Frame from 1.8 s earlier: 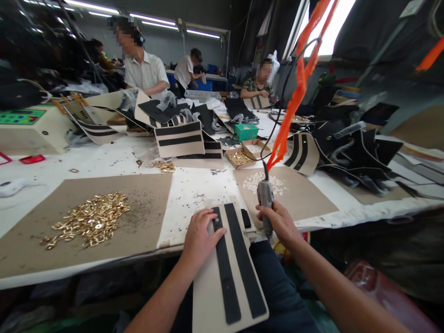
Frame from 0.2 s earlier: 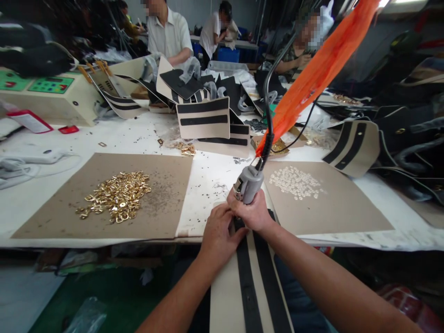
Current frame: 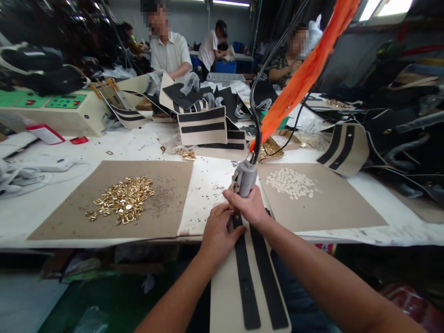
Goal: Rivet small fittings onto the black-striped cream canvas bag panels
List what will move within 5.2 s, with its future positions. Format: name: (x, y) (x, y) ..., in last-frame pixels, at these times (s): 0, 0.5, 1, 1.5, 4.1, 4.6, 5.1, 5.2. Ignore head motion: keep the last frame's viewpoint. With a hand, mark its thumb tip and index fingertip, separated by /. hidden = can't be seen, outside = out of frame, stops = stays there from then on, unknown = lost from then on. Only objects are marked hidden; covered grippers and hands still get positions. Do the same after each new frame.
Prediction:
grey electric screwdriver on orange strap: (243, 182) (309, 206) (354, 223) (353, 230) stops
black-striped cream canvas panel: (248, 276) (245, 252) (248, 264) (209, 195) hidden hidden (217, 282) (217, 283)
left hand: (243, 226)/(240, 212) (238, 223)/(238, 213) (208, 268)/(236, 254) (212, 214)/(204, 200) unknown
right hand: (224, 193)/(232, 199) (297, 207)/(295, 212) (342, 225)/(339, 223) (370, 243)/(374, 230) (241, 217)/(238, 217) stops

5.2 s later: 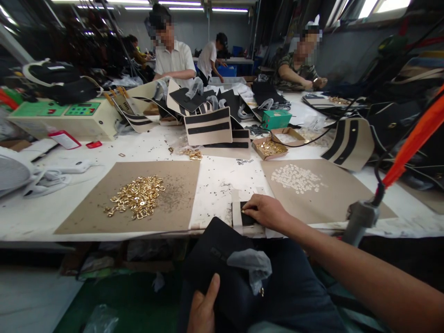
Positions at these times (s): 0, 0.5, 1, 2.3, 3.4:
black-striped cream canvas panel: (228, 273) (221, 276) (283, 279) (259, 255) (253, 239)
left hand: (215, 273)/(218, 276) (227, 281)/(227, 278) (274, 288)/(258, 252) (241, 209)/(242, 210) (240, 207)/(243, 204)
right hand: (247, 211)/(243, 211) (252, 218)/(246, 208) (278, 241)/(278, 253) (250, 207)/(251, 206) (248, 207)/(251, 205)

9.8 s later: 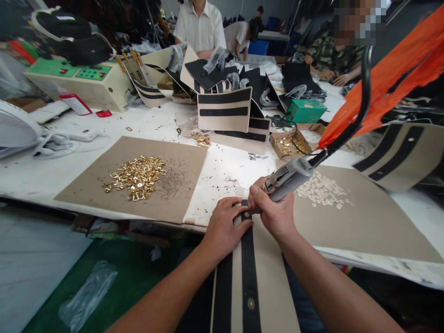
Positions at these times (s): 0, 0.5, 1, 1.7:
grey electric screwdriver on orange strap: (284, 181) (281, 185) (284, 185) (272, 185)
right hand: (251, 187)/(257, 196) (246, 195)/(254, 200) (248, 195)/(256, 199) (239, 200)/(249, 201)

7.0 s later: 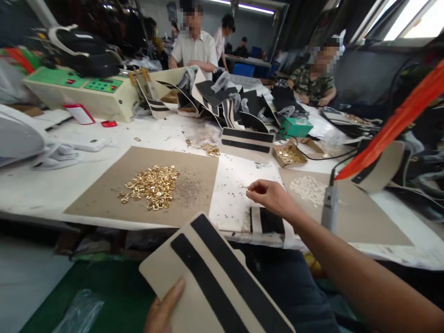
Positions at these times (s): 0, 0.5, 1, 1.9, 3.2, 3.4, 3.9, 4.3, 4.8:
black-striped cream canvas panel: (212, 282) (251, 293) (250, 296) (253, 292) outside (308, 324) (293, 276) (289, 269) (286, 266)
small gold metal fitting: (246, 188) (263, 213) (266, 213) (265, 215) (279, 220) (281, 221) hidden hidden hidden
left hand: (188, 279)/(187, 271) (226, 287)/(219, 273) (230, 290)/(218, 274) (235, 285)/(224, 272) (281, 280)/(272, 265) (281, 277)/(269, 259) (273, 218)/(267, 209) (266, 211)/(263, 207) (262, 211)/(259, 206)
right hand: (248, 194)/(248, 194) (266, 215)/(265, 214) (271, 215)/(269, 213) (269, 216)/(269, 218) (311, 260)/(288, 252) (296, 280)/(289, 274) (278, 218)/(275, 219) (275, 212)/(271, 211) (273, 212)/(271, 212)

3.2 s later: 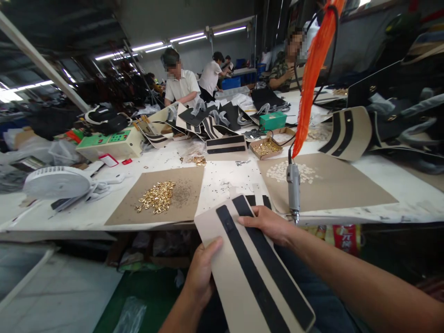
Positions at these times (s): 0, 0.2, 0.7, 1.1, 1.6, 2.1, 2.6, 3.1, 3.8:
black-striped cream canvas panel: (251, 268) (252, 268) (252, 242) (251, 238) (249, 237) (249, 238) (248, 223) (245, 226) (249, 238)
left hand: (224, 238)/(229, 233) (234, 240)/(233, 231) (236, 202)/(235, 197) (236, 199)/(236, 196) (235, 200)/(234, 197) (240, 204)/(240, 198) (240, 203)/(238, 197) (240, 204)/(239, 198) (241, 209)/(237, 201)
right hand: (240, 220)/(237, 221) (241, 239)/(242, 238) (243, 201)/(244, 203) (243, 198)/(242, 198) (243, 198)/(244, 199) (242, 197)/(244, 198) (309, 180)/(308, 180) (308, 183)/(307, 183) (288, 180)/(291, 181)

